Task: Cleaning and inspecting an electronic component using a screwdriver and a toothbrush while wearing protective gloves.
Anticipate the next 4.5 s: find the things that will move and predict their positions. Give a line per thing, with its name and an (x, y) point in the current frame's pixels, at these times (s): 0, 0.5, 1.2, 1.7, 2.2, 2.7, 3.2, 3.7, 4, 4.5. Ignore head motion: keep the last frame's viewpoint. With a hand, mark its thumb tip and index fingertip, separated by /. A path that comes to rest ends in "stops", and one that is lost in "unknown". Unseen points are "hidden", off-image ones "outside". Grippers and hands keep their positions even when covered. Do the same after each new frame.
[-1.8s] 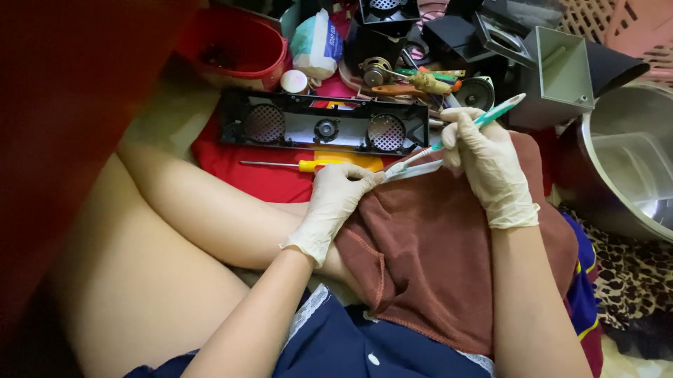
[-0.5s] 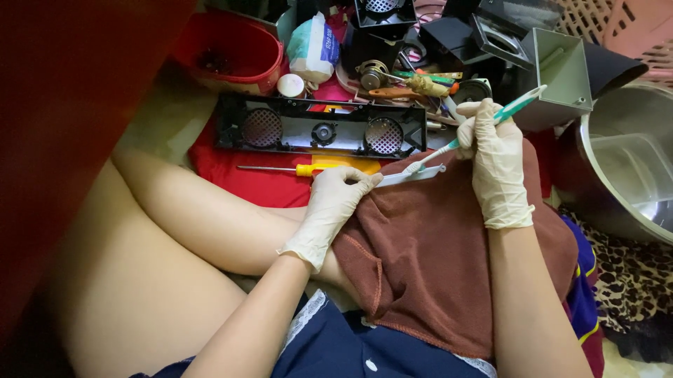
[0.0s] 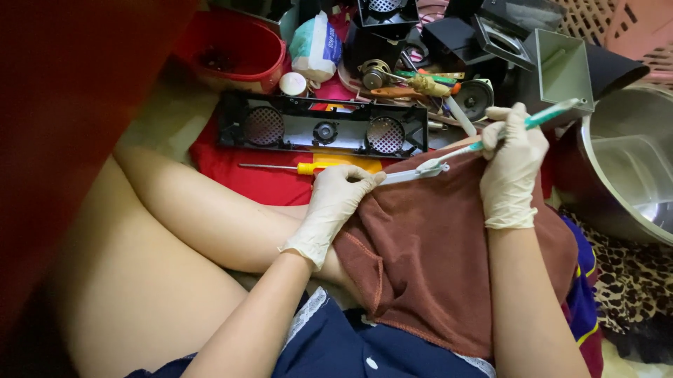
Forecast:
green and white toothbrush: (498, 135) (505, 137) (515, 140) (499, 135) (496, 135) (480, 132) (473, 133) (475, 132) (478, 132) (457, 132)
right hand: (522, 104)/(494, 110) (531, 108)/(501, 112) (546, 113)/(516, 112) (509, 104)/(492, 105) (512, 107)/(494, 106) (488, 102)/(474, 104) (488, 103)/(468, 106) (484, 99)/(468, 108) (497, 99)/(477, 107) (461, 99)/(445, 108)

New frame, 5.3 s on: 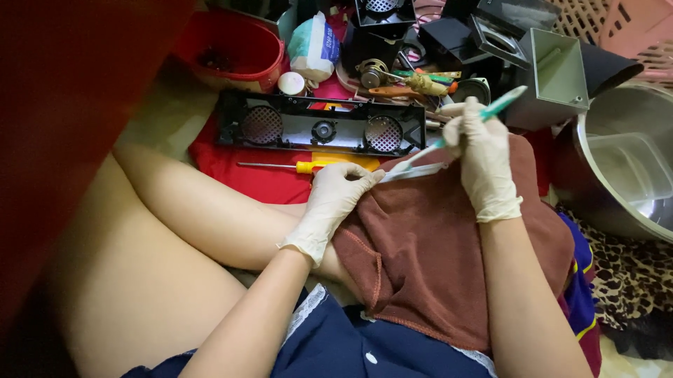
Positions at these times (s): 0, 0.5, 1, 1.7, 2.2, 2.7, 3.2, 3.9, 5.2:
green and white toothbrush: (459, 131) (454, 131) (452, 133) (464, 133) (463, 136) (462, 136) (470, 135) (472, 136) (466, 133)
white plastic strip: (411, 172) (410, 171) (410, 171) (412, 172) (414, 173) (417, 175) (415, 174) (407, 174) (406, 185)
right hand: (473, 91)/(451, 108) (474, 93)/(443, 111) (466, 97)/(439, 110) (480, 96)/(454, 107) (479, 101)/(455, 109) (478, 101)/(451, 110) (487, 103)/(463, 110) (481, 110)/(468, 110) (484, 102)/(462, 111)

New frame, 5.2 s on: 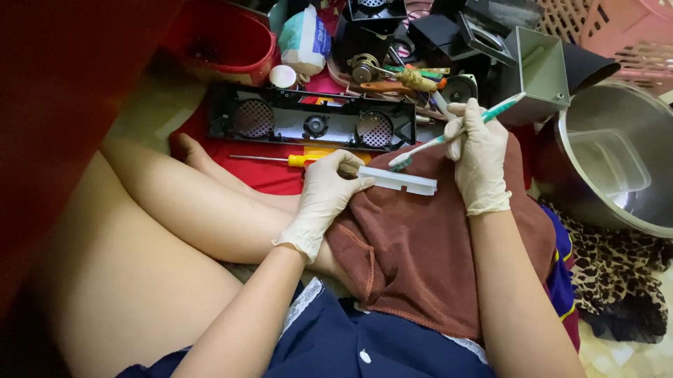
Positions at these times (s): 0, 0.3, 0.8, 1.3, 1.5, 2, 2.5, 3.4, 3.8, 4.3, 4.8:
green and white toothbrush: (457, 129) (455, 128) (445, 131) (443, 136) (455, 134) (478, 136) (477, 130) (430, 130) (514, 130) (481, 134) (453, 125)
white plastic strip: (397, 181) (398, 180) (400, 179) (400, 181) (399, 182) (396, 173) (393, 166) (395, 163) (396, 162) (404, 172) (378, 149)
left hand: (372, 183)/(364, 167) (375, 184)/(362, 159) (377, 185)/(360, 155) (377, 185)/(362, 156) (375, 184)/(361, 156) (374, 184)/(361, 159) (371, 182)/(360, 161) (373, 179)/(355, 156) (371, 157)/(365, 167) (379, 170)/(374, 190) (347, 153)/(350, 170)
right hand: (476, 99)/(454, 108) (472, 97)/(454, 107) (456, 100)/(441, 108) (448, 104)/(434, 112) (457, 105)/(442, 113) (487, 103)/(473, 111) (485, 98)/(474, 104) (430, 95)/(416, 105) (537, 105)/(518, 107) (515, 91)/(480, 107) (464, 111)/(457, 107)

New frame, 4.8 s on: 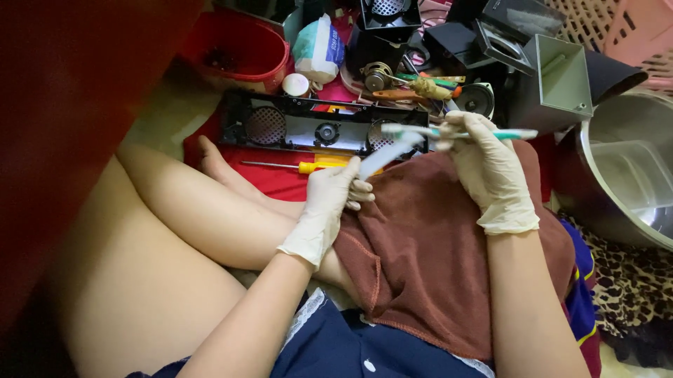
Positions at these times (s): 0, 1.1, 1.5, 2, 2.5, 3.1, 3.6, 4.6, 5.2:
green and white toothbrush: (460, 133) (422, 147) (428, 143) (420, 151) (436, 143) (427, 149) (442, 129) (448, 138) (457, 137)
white plastic strip: (385, 156) (359, 139) (359, 139) (361, 140) (361, 140) (368, 119) (383, 138) (386, 169) (392, 166)
left hand: (354, 160)/(357, 177) (330, 148)/(334, 164) (330, 148)/(334, 163) (331, 149)/(335, 164) (332, 149)/(335, 166) (341, 147)/(346, 162) (366, 160)/(377, 170) (363, 179)/(374, 184) (363, 180)/(373, 188)
right hand: (471, 119)/(464, 115) (448, 130)/(419, 127) (452, 126)/(425, 120) (449, 125)/(421, 126) (466, 116)/(439, 119) (463, 118)/(430, 126) (466, 106)/(448, 107) (456, 102)/(448, 114) (453, 118)/(453, 114)

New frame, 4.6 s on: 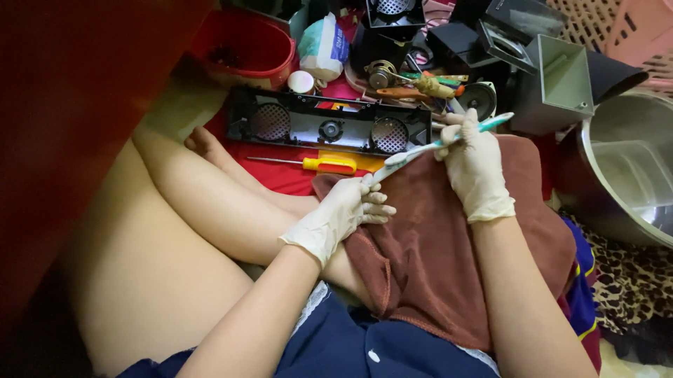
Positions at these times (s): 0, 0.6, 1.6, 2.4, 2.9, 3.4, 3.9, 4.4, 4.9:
green and white toothbrush: (450, 140) (460, 139) (477, 133) (463, 138) (458, 138) (449, 140) (447, 140) (465, 142) (464, 140)
white plastic strip: (388, 170) (394, 168) (397, 168) (397, 168) (398, 169) stops
left hand: (365, 180)/(376, 186) (366, 181)/(375, 189) (368, 173)/(377, 188) (369, 172)/(376, 189) (368, 173)/(376, 190) (373, 177)/(378, 189) (381, 174)/(384, 189) stops
right hand: (458, 104)/(451, 116) (456, 120)/(455, 116) (500, 109)/(483, 113) (487, 104)/(469, 115) (482, 106)/(462, 114) (467, 102)/(447, 116) (450, 106)/(447, 117) (466, 109)/(470, 119) (462, 113)/(469, 117)

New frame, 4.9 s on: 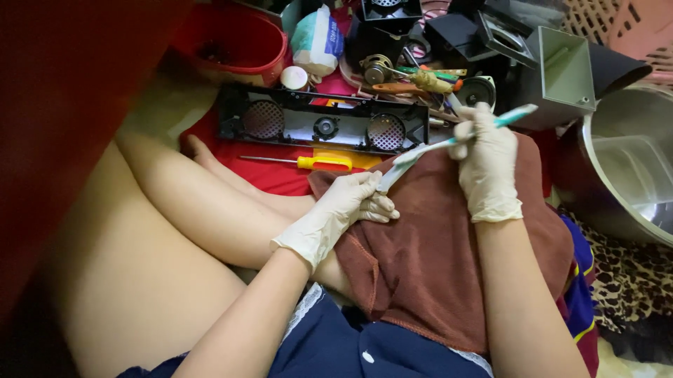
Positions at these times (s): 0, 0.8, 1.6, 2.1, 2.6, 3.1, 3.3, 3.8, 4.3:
green and white toothbrush: (466, 135) (452, 138) (469, 133) (474, 130) (484, 135) (503, 133) (467, 132) (499, 132) (516, 135)
white plastic strip: (400, 169) (402, 172) (408, 173) (411, 176) (423, 177) (427, 179) (425, 177) (426, 178) (431, 178)
left hand: (379, 170)/(385, 184) (382, 172)/(386, 186) (398, 194)/(391, 190) (389, 194)/(388, 190) (390, 197)/(387, 195) (397, 194)/(391, 194) stops
right hand: (464, 107)/(472, 111) (461, 101)/(446, 112) (497, 97)/(471, 104) (494, 89)/(468, 100) (496, 94)/(477, 104) (517, 98)/(495, 109) (467, 89)/(448, 106) (509, 96)/(488, 108) (534, 98)/(506, 109)

